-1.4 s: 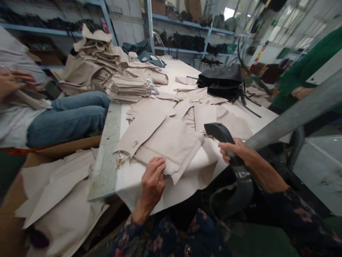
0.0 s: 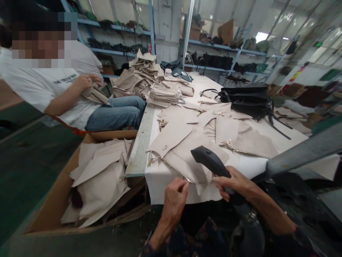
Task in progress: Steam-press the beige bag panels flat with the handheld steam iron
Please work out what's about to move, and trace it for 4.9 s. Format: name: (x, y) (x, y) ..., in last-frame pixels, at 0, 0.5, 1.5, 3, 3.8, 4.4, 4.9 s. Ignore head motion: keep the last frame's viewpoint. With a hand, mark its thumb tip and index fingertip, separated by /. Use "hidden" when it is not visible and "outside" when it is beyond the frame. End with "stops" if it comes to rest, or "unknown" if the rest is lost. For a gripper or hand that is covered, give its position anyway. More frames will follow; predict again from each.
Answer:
black handheld steam iron: (212, 161) (190, 160) (188, 147) (190, 137) (197, 136) (184, 129) (175, 123)
left hand: (188, 182)/(191, 186) (162, 149)/(165, 153) (166, 158)/(171, 154) (169, 166)/(175, 165) (174, 160)/(179, 153) stops
right hand: (211, 178)/(216, 182) (192, 177)/(196, 179) (185, 160)/(192, 167) (185, 146)/(192, 149) (194, 142)/(200, 145) (182, 136)/(188, 139) (172, 128)/(177, 128)

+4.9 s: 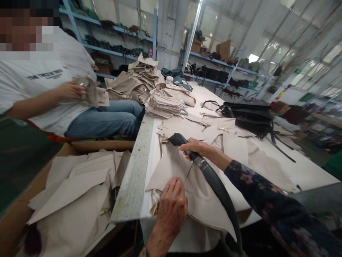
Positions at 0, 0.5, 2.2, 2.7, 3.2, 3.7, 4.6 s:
black handheld steam iron: (183, 143) (254, 177) hidden hidden (260, 219) (248, 184) (217, 156)
beige bag panel: (187, 182) (189, 168) hidden (98, 166) (78, 196) stops
beige bag panel: (181, 130) (181, 130) (181, 130) (181, 130) (186, 157) (201, 203) (197, 191)
right hand: (179, 149)/(184, 150) (249, 192)/(257, 200) unknown

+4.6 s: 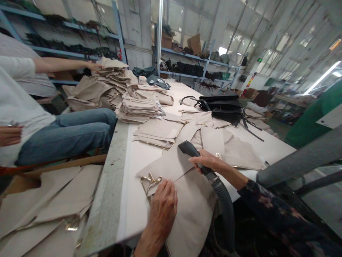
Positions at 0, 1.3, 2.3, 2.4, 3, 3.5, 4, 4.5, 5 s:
black handheld steam iron: (192, 153) (211, 172) (218, 167) (225, 171) (185, 203) (193, 189) (193, 200) (183, 186) (199, 220)
beige bag panel: (181, 191) (191, 201) (192, 206) (200, 208) (190, 215) (186, 210) (184, 211) (182, 217) (196, 208)
left hand: (174, 191)/(176, 183) (176, 190)/(177, 190) (171, 205)/(174, 199) (157, 214)/(158, 204) (148, 208)/(152, 200) (150, 191)/(153, 182) (140, 183)/(140, 187) (144, 195)/(148, 186) (155, 190)/(158, 193)
right hand: (189, 159)/(195, 163) (206, 177)/(213, 180) (211, 173)/(218, 181) (220, 180)/(226, 184) (182, 223)/(193, 225) (188, 206)/(197, 208) (190, 220)/(202, 227) (177, 203)/(186, 205) (200, 254)/(208, 256)

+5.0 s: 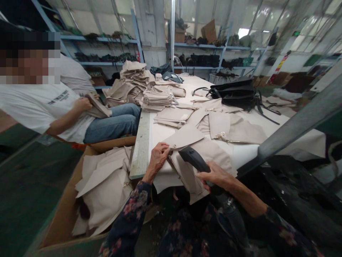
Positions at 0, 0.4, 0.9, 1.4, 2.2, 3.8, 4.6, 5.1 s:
black handheld steam iron: (197, 161) (188, 153) (198, 144) (198, 143) (243, 221) (253, 187) (264, 187) (232, 227)
beige bag panel: (197, 158) (200, 161) (193, 164) (192, 165) (199, 164) (198, 159) (203, 161) (202, 162)
left hand: (169, 148)/(172, 152) (170, 146)/(169, 151) (170, 147)/(170, 151) (172, 150)/(172, 153) (199, 190)/(195, 197) (194, 180)/(190, 186) (193, 180)/(192, 183) (200, 183)/(193, 193)
right hand: (196, 175)/(202, 179) (187, 166)/(193, 170) (195, 155)/(202, 162) (193, 151)/(200, 156) outside (252, 201)/(259, 210) (261, 206)/(267, 213) outside

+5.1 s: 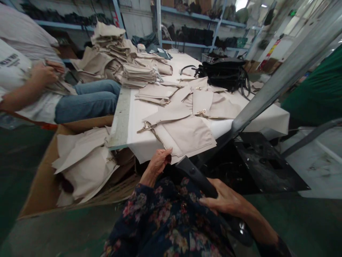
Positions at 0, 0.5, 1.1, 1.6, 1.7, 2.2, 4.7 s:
black handheld steam iron: (198, 177) (190, 175) (205, 145) (220, 147) (222, 150) (213, 126) hidden
beige bag panel: (179, 131) (177, 130) (177, 125) (143, 58) (146, 89) (160, 115) hidden
left hand: (175, 148)/(169, 157) (174, 147)/(168, 156) (171, 131)/(169, 131) (144, 89)/(151, 83) (155, 110)/(163, 105) (168, 132)/(174, 127) unknown
right hand: (202, 202)/(203, 197) (194, 198)/(195, 193) (206, 166)/(208, 164) (222, 168)/(224, 168) (222, 168)/(223, 168) (211, 137)/(216, 143) unknown

